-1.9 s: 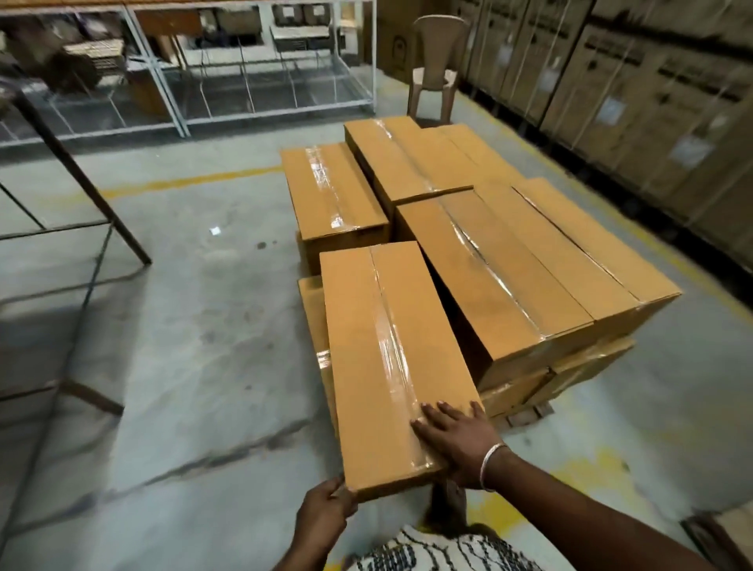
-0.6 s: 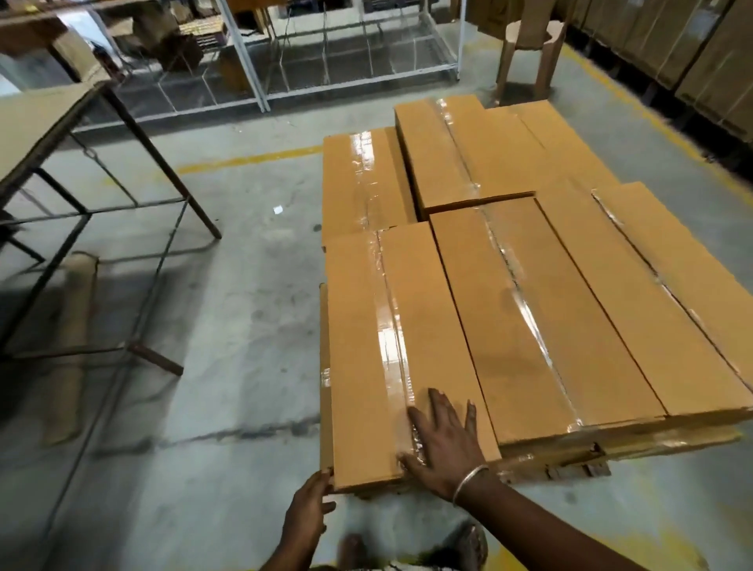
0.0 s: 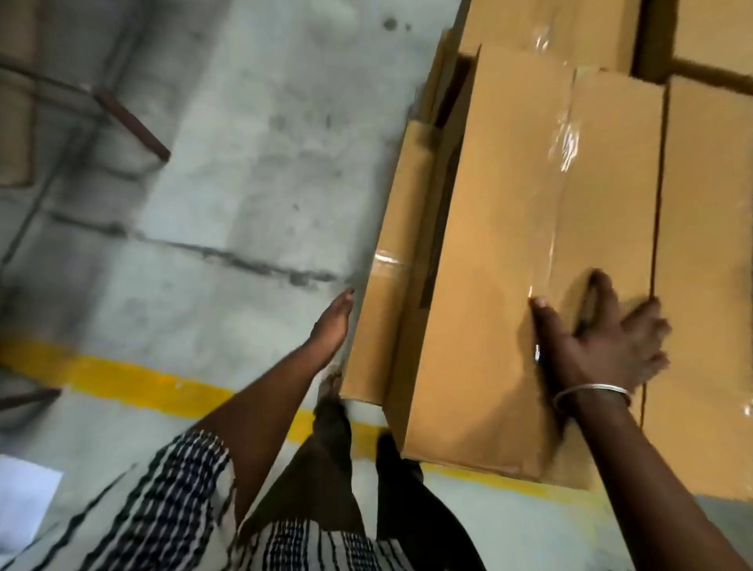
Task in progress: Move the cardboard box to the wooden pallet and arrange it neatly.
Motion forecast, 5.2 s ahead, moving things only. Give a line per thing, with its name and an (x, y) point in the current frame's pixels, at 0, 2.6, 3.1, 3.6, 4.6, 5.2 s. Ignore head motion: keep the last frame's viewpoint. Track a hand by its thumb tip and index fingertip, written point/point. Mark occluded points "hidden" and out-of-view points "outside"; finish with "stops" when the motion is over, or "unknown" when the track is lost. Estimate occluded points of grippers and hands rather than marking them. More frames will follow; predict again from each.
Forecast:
taped brown cardboard box: (541, 265) hidden hidden (525, 267) (600, 325) (600, 325)
taped brown cardboard box: (706, 283) (706, 283) (706, 283) (706, 283) (693, 289) (701, 321)

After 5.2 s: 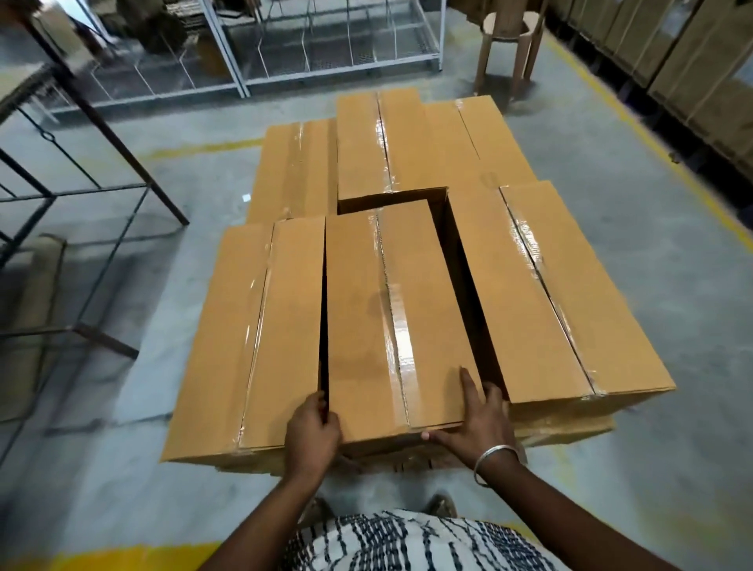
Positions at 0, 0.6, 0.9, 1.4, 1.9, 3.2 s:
taped brown cardboard box: (253, 336) (260, 338) (258, 334) (267, 328) stops
taped brown cardboard box: (394, 318) (392, 315) (385, 316) (401, 312) (406, 314) (364, 346)
taped brown cardboard box: (553, 288) (553, 288) (553, 288) (549, 288) (538, 289) (485, 337)
left hand: (331, 412)/(324, 397) (282, 422)/(290, 438) (319, 433)/(329, 441) (348, 437)/(348, 446) (498, 369)/(490, 371) (555, 292)/(549, 266)
right hand: (422, 433)/(470, 369) (424, 436)/(460, 371) (421, 434)/(458, 370) (545, 365)/(567, 342) (595, 351)/(646, 321) (572, 320)/(561, 330)

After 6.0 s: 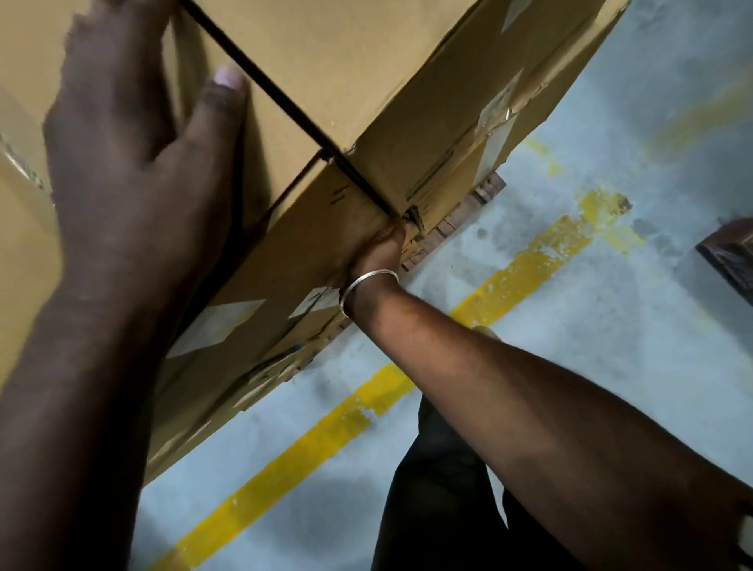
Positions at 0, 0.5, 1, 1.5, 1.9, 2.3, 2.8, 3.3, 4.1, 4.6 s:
taped brown cardboard box: hidden outside outside (74, 381) outside outside stops

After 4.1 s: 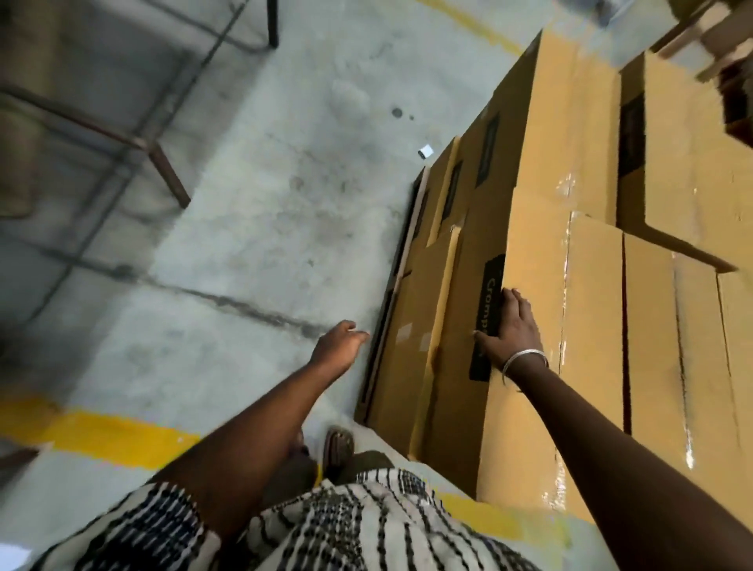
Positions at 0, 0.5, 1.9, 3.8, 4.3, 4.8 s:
left hand: (369, 331)/(356, 325) (374, 241)/(366, 233) (513, 29)/(524, 38) (537, 117)/(543, 139) unknown
right hand: (473, 336)/(507, 289) (448, 272)/(465, 259) (487, 137)/(482, 154) (471, 171)/(480, 177) unknown

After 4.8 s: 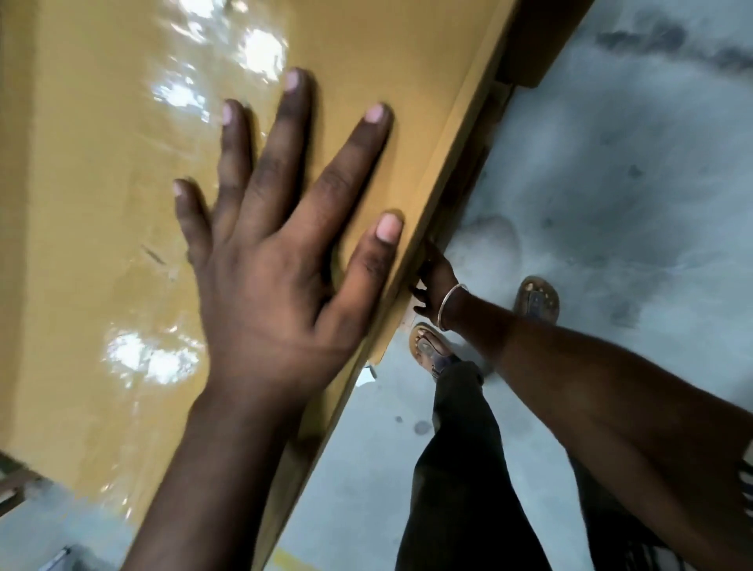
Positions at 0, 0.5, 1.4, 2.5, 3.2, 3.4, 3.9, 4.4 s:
taped brown cardboard box: (188, 224) (169, 219) (62, 366) (147, 274) (147, 274) (147, 274) hidden hidden
left hand: (381, 220)/(355, 119) (203, 468)/(165, 405) (189, 420)/(226, 391) (40, 376)/(85, 344) (63, 334)/(107, 313) (4, 340)/(57, 319) outside outside/(15, 217)
right hand: (425, 235)/(410, 258) (371, 240)/(394, 202) (135, 499)/(50, 444) outside outside outside outside outside

